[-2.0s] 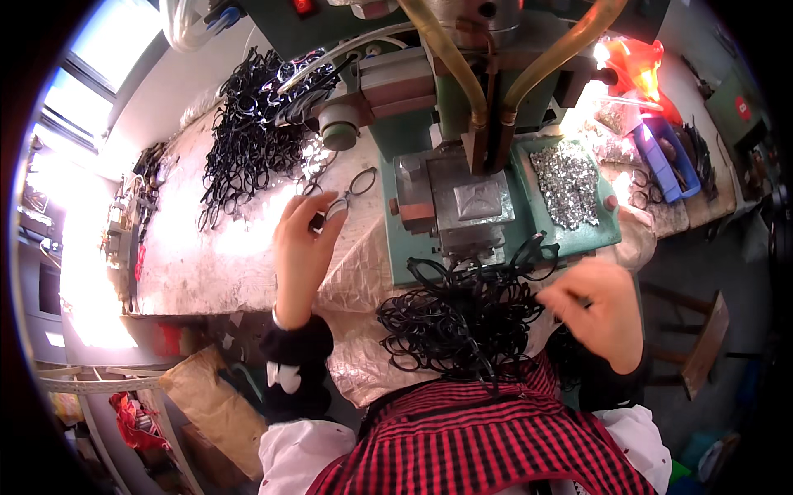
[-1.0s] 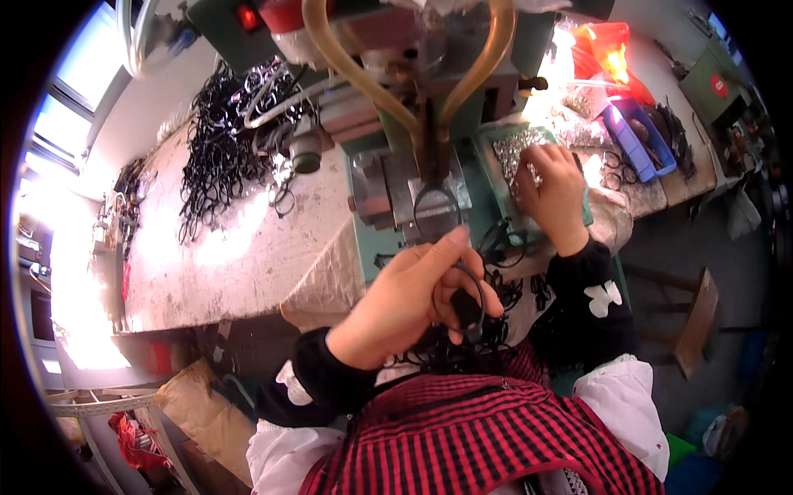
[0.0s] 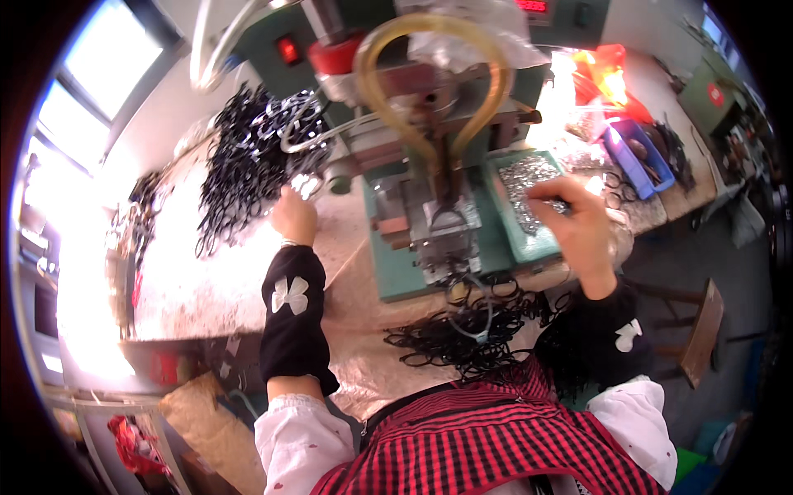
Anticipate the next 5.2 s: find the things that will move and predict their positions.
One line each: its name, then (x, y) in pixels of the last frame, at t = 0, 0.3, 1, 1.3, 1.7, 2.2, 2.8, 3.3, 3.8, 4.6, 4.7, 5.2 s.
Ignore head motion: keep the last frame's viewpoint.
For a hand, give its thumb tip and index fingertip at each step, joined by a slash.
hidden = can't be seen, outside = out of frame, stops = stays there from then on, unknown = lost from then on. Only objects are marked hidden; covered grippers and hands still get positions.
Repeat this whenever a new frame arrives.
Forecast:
black eyeglass frame: (301, 192) (282, 197) (459, 279) (467, 265) (469, 262) (464, 261) (464, 261) (464, 261) (464, 261) hidden hidden hidden
black eyeglass frame: hidden hidden (319, 221) (319, 221) (319, 221) (319, 221) (319, 221) (302, 215) (330, 242) (461, 265) stops
left hand: (299, 206)/(293, 201) (273, 205)/(271, 191) (452, 300)/(466, 282) (453, 279)/(476, 271) (457, 280)/(478, 272) (318, 280)/(303, 272) (287, 197)/(287, 201) (299, 217)/(296, 212) (320, 266)/(324, 248) (429, 312)/(459, 302) (339, 305)/(346, 296) (318, 231)/(321, 222)
right hand: (530, 206)/(529, 195) (473, 199)/(488, 157) (472, 198)/(451, 189) (467, 197)/(456, 193) (557, 185)/(558, 180) (551, 186)/(552, 177) (583, 232)/(584, 225) (474, 201)/(477, 176) (461, 212)/(469, 158) (546, 196)/(548, 189) (551, 200)/(553, 192) (558, 212)/(561, 205)

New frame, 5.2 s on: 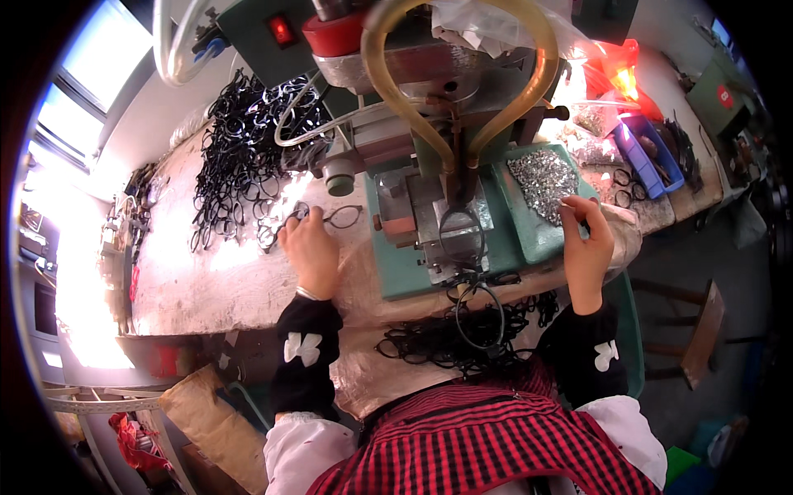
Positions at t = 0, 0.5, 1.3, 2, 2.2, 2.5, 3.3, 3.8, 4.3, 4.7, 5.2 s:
black eyeglass frame: (327, 219) (312, 235) (465, 282) (472, 279) (472, 279) (472, 279) (472, 279) hidden hidden hidden hidden
black eyeglass frame: (274, 229) (274, 229) (274, 229) (274, 229) (274, 229) (272, 224) (307, 186) (476, 279) stops
left hand: (312, 229)/(314, 220) (291, 224)/(302, 216) (454, 294)/(473, 281) (380, 360)/(372, 339) (198, 275)/(194, 254) (269, 231)/(268, 222) (257, 223)/(276, 187) (462, 293)/(480, 287) (351, 298)/(349, 281) (243, 227)/(240, 220) (254, 228)/(255, 228)
right hand: (565, 211)/(568, 204) (486, 206)/(489, 185) (537, 197)/(539, 182) (566, 184)/(568, 182) (561, 184)/(565, 178) (559, 196)/(561, 188) (457, 202)/(475, 167) (546, 196)/(550, 190) (546, 186)/(547, 182) (555, 194)/(558, 190) (553, 180)/(554, 174)

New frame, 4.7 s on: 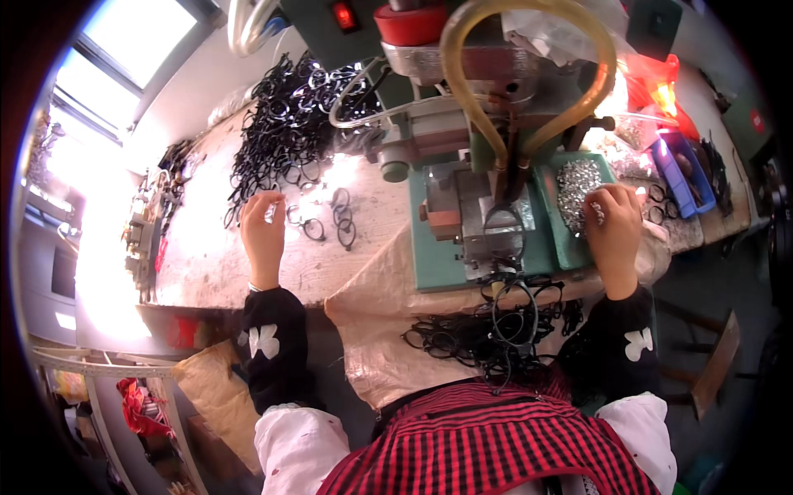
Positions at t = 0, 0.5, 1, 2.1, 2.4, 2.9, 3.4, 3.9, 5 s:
black eyeglass frame: (304, 223) (301, 228) (400, 154) (508, 274) (509, 273) (509, 273) (509, 273) hidden hidden
black eyeglass frame: hidden hidden hidden (340, 202) (340, 202) (319, 205) (334, 211) (499, 273) (512, 275)
black eyeglass frame: (343, 219) (343, 219) (343, 219) (343, 219) (343, 219) (343, 219) (343, 219) (343, 219) (292, 177)
left hand: (280, 209)/(278, 202) (292, 210)/(292, 211) (332, 188)/(326, 161) (502, 302)/(517, 290) (301, 230)/(300, 220) (317, 197)/(317, 191) (323, 219)/(328, 202) (499, 288)/(517, 286) (296, 172)/(291, 170)
right hand: (592, 202)/(595, 198) (591, 188)/(592, 182) (519, 191)/(521, 172) (571, 189)/(568, 182) (594, 190)/(595, 181) (603, 228)/(604, 219) (510, 199)/(521, 170) (568, 200)/(571, 184) (597, 205)/(596, 195)

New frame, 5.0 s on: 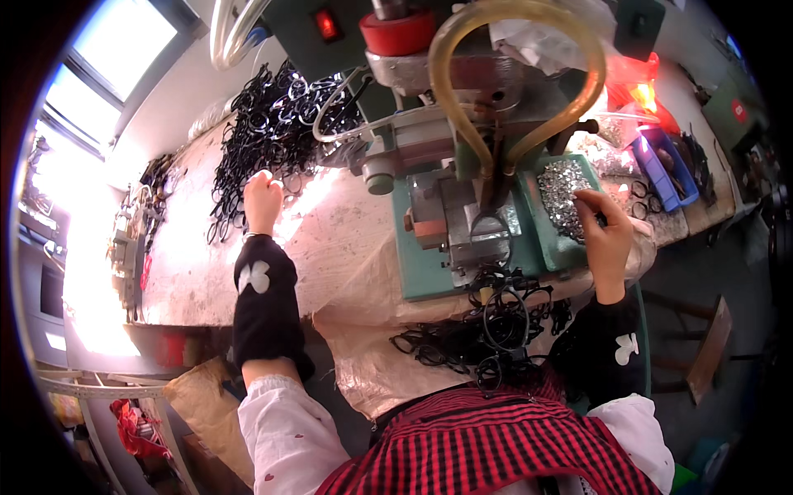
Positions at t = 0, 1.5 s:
black eyeglass frame: (273, 188) (498, 281)
left hand: (276, 184)/(272, 182) (486, 293)/(511, 285)

